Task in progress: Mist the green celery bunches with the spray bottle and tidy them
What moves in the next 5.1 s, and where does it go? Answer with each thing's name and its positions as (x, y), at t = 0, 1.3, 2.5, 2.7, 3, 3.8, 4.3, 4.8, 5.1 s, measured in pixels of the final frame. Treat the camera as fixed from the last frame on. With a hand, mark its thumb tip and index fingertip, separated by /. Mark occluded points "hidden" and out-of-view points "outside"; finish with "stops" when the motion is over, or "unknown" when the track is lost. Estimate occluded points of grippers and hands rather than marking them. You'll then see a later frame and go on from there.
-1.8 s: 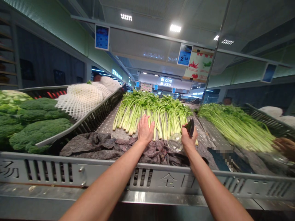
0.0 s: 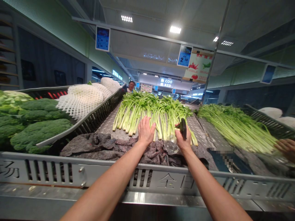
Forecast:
clear spray bottle with black trigger head: (176, 139) (167, 138) (165, 138) (165, 137) (162, 134) (146, 138) (152, 133) (154, 134) (161, 136)
left hand: (154, 124)/(151, 118) (153, 124)/(150, 118) (139, 119)/(137, 113) (133, 119)/(131, 113) (126, 120)/(123, 115) (124, 118)/(122, 113) (125, 118)/(123, 112) (127, 118)/(125, 113) (127, 119)/(125, 113)
right hand: (177, 130)/(177, 125) (169, 127)/(169, 123) (166, 128)/(166, 124) (166, 129)/(165, 124) (161, 124)/(161, 121) (147, 128)/(145, 124) (154, 124)/(155, 118) (156, 124)/(157, 119) (161, 125)/(161, 120)

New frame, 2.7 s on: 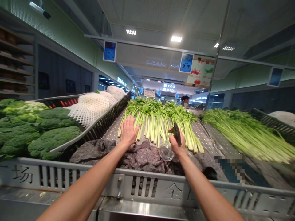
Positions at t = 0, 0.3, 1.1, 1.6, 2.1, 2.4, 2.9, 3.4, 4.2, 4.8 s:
clear spray bottle with black trigger head: (170, 144) (166, 141) (150, 145) (157, 140) (159, 141) (166, 142) (164, 144) (163, 143) (165, 142) (166, 142)
left hand: (138, 125)/(136, 120) (131, 126)/(129, 121) (129, 125)/(127, 119) (130, 124)/(128, 119) (132, 125)/(130, 120) (132, 125)/(131, 120) (142, 125)/(140, 118) (142, 127)/(140, 120) (143, 128)/(141, 121) (144, 129)/(142, 122)
right hand: (171, 135)/(170, 130) (166, 131)/(165, 127) (152, 135)/(149, 131) (159, 131)/(159, 125) (161, 130)/(161, 125) (166, 131)/(166, 127) (164, 133)/(163, 129) (164, 133)/(165, 128) (167, 133)/(168, 127) (168, 133)/(169, 129)

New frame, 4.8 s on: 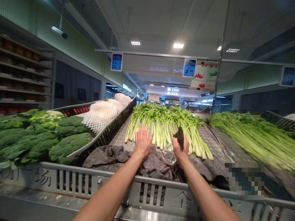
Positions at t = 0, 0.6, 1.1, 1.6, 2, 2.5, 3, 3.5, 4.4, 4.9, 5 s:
clear spray bottle with black trigger head: (173, 148) (176, 148) (178, 148) (181, 150) (187, 149) (192, 150) (195, 152) (193, 153) (185, 148) stops
right hand: (174, 139)/(175, 134) (178, 138)/(179, 134) (179, 138)/(181, 134) (182, 138)/(182, 135) (190, 139)/(192, 135) (195, 139)/(197, 136) (199, 141)/(201, 137) (195, 141)/(197, 137) (188, 138)/(189, 134) stops

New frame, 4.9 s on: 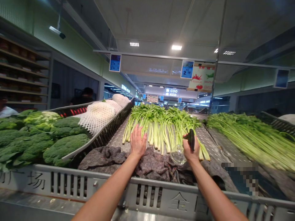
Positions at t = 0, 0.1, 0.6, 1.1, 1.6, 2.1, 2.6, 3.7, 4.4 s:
clear spray bottle with black trigger head: (183, 150) (182, 150) (167, 145) (164, 148) (154, 151) (165, 147) (171, 146) (182, 150) (187, 151)
right hand: (185, 140)/(185, 136) (184, 140)/(185, 136) (170, 135)/(171, 131) (166, 137)/(167, 132) (156, 140)/(154, 136) (167, 136)/(168, 132) (174, 136)/(175, 132) (185, 139)/(184, 135) (188, 140)/(188, 136)

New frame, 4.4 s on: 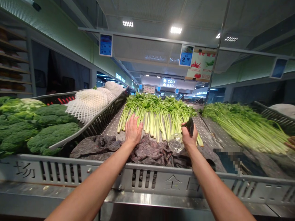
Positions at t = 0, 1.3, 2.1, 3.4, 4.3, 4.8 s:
left hand: (141, 123)/(139, 117) (149, 120)/(147, 114) (153, 125)/(151, 118) (155, 126)/(153, 120) stops

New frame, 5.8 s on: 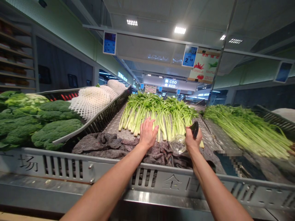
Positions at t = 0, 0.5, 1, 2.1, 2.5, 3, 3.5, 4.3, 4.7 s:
clear spray bottle with black trigger head: (183, 140) (177, 141) (178, 142) (180, 140) (179, 141) (180, 141) (183, 141) (183, 141) (180, 141)
right hand: (188, 128)/(189, 127) (179, 130)/(179, 126) (180, 130)/(178, 127) (183, 129)/(183, 125) (182, 130)/(181, 126) (183, 129)/(183, 126) (187, 129)/(189, 126) (187, 129)/(189, 127) (183, 130)/(182, 127)

